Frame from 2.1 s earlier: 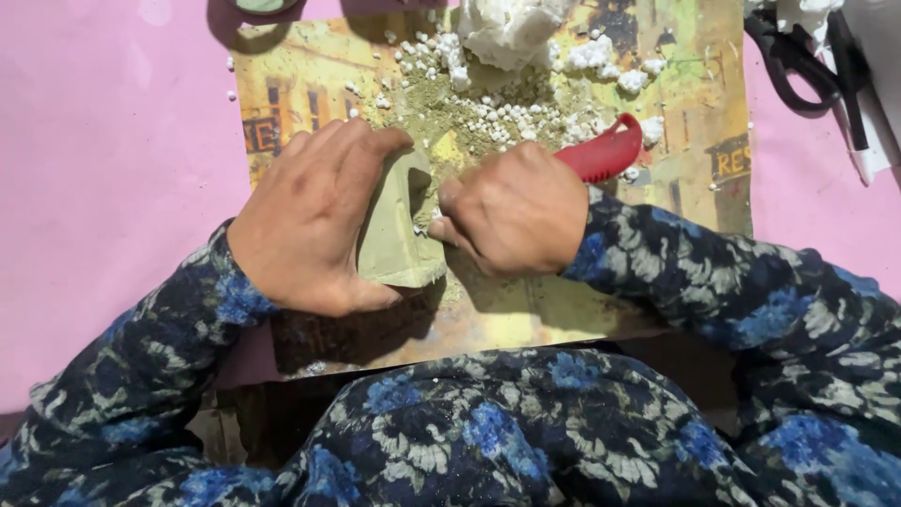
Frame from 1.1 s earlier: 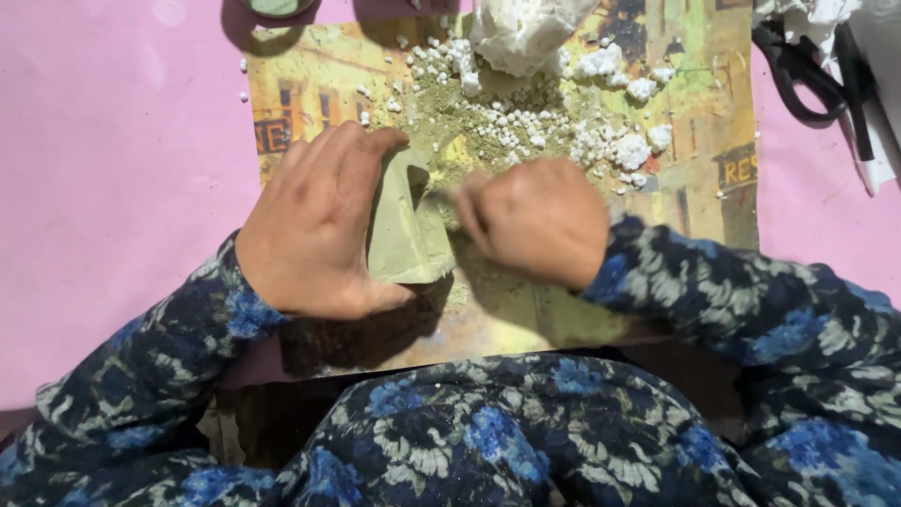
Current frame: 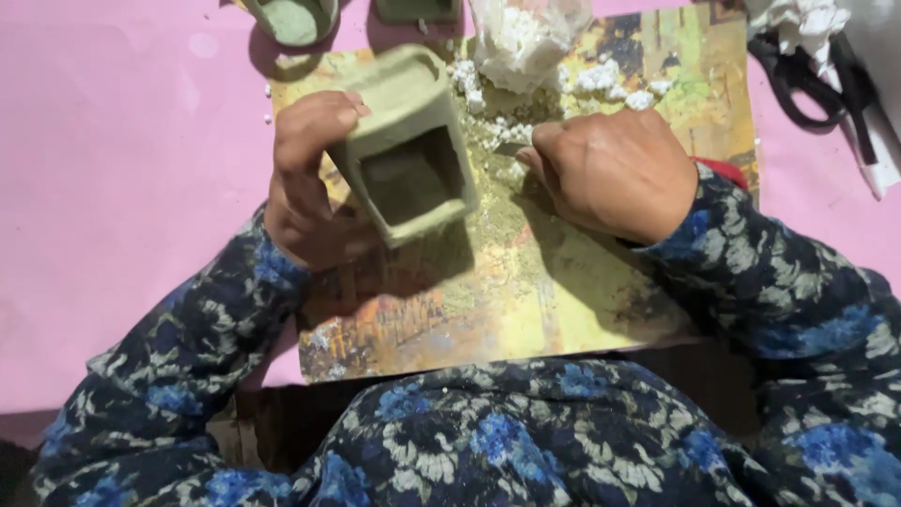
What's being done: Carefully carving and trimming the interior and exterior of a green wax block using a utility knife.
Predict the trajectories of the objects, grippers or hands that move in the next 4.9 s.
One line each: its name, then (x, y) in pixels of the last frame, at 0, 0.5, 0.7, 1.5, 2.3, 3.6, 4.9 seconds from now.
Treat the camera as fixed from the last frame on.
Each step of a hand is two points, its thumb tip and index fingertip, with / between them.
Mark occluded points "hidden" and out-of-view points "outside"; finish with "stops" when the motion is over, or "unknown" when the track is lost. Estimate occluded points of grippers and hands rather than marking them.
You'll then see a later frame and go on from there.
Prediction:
hollow green wax block: (404, 145) (420, 174) (420, 173) (402, 205) stops
red utility knife: (624, 162) (605, 152) (609, 151) (608, 157) (610, 154) (609, 146) (576, 195)
left hand: (410, 212)/(362, 144) (389, 235)/(376, 118) (387, 240)/(377, 117) (381, 260)/(402, 122) (374, 262)/(414, 130) (383, 262)/(416, 131) (381, 255)/(408, 125)
right hand: (528, 154)/(564, 164) (529, 130)/(565, 148) (524, 131)/(566, 151) (495, 174)/(550, 173) (490, 177)/(546, 172) (492, 175)/(550, 169) (494, 179)/(526, 200)

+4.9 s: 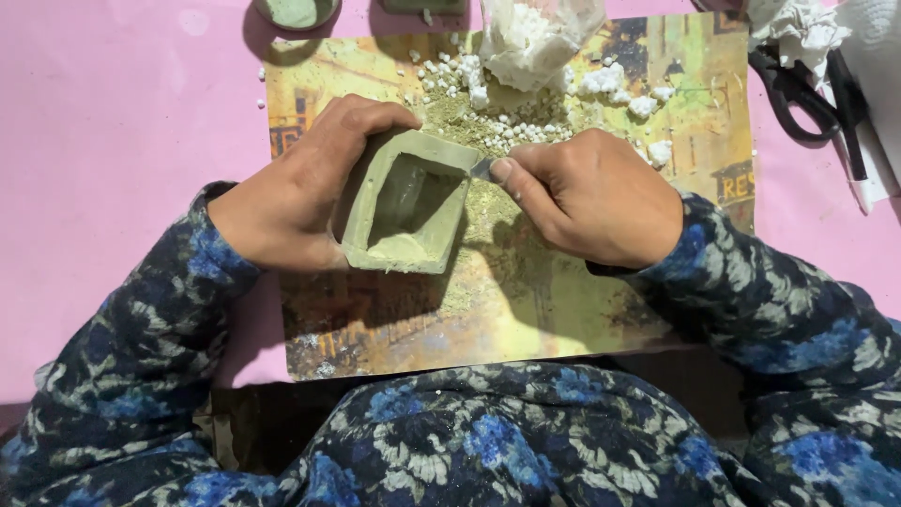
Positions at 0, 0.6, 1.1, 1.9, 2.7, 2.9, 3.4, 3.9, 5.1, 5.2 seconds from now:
hollow green wax block: (407, 200) (405, 195) (404, 192) (411, 195) (407, 188) (406, 182) (405, 185) (417, 198) (424, 208) (423, 206)
red utility knife: (580, 194) (570, 200) (565, 202) (559, 240) (556, 237) (552, 240) (552, 243) (554, 226) (546, 233) (546, 241)
right hand: (498, 175)/(529, 198) (493, 173)/(531, 205) (487, 184)/(519, 212) (480, 216)/(520, 240) (475, 221)/(523, 246) (475, 228)/(524, 254) (476, 224)/(522, 250) (479, 199)/(517, 225) (473, 212)/(515, 244) (470, 223)/(516, 250)

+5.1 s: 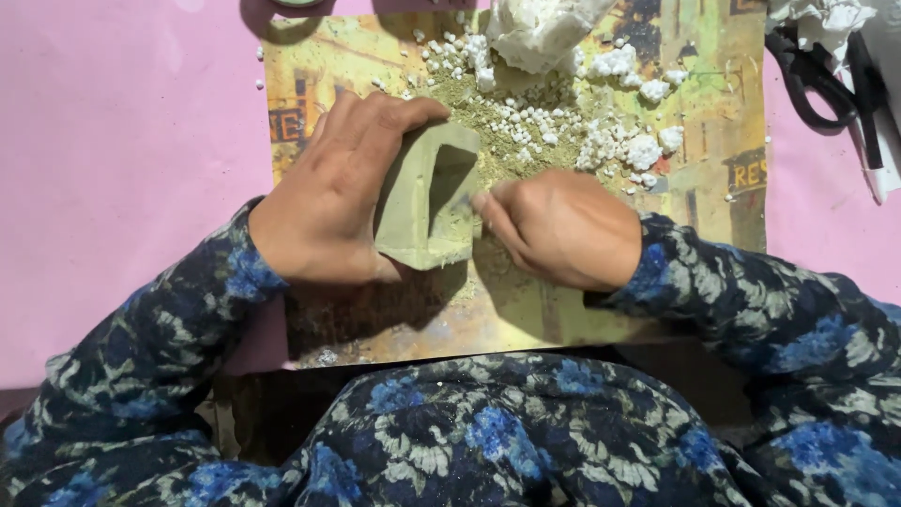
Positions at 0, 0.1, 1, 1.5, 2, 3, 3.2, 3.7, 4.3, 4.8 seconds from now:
red utility knife: (552, 223) (552, 231) (543, 224) (544, 222) (540, 238) (544, 245) (545, 249) (544, 227) (547, 217) (551, 210)
left hand: (428, 256)/(438, 107) (422, 258)/(440, 107) (413, 259)/(444, 110) (412, 260)/(445, 114) (414, 262)/(445, 118) (409, 266)/(450, 120) stops
right hand: (478, 201)/(520, 233) (474, 211)/(520, 240) (469, 209)/(516, 242) (470, 212)/(519, 242) (465, 223)/(515, 252) (465, 230)/(518, 256) (468, 235)/(521, 263) (468, 217)/(522, 249) (472, 198)/(524, 238) (472, 201)/(515, 237)

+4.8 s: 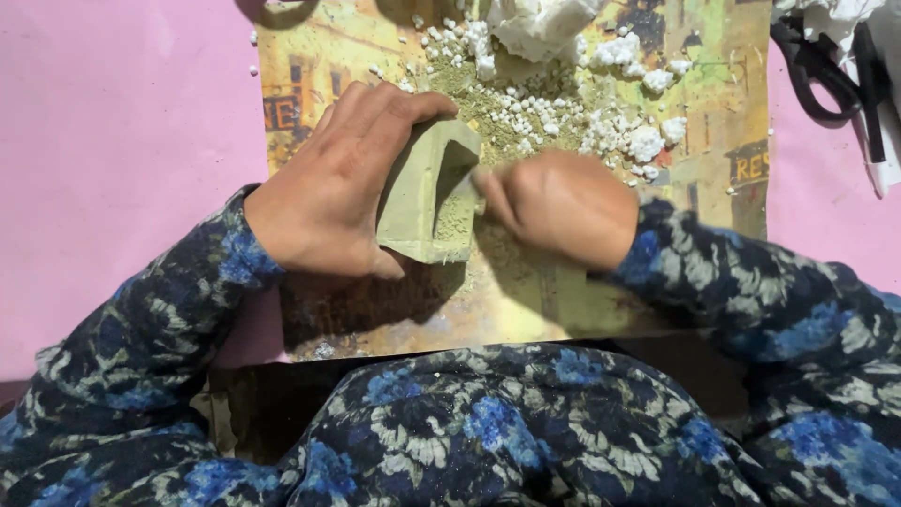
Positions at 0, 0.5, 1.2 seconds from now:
red utility knife: (552, 203) (546, 238) (547, 215)
right hand: (471, 193)/(515, 231) (465, 213)/(525, 246) (470, 205)/(523, 239)

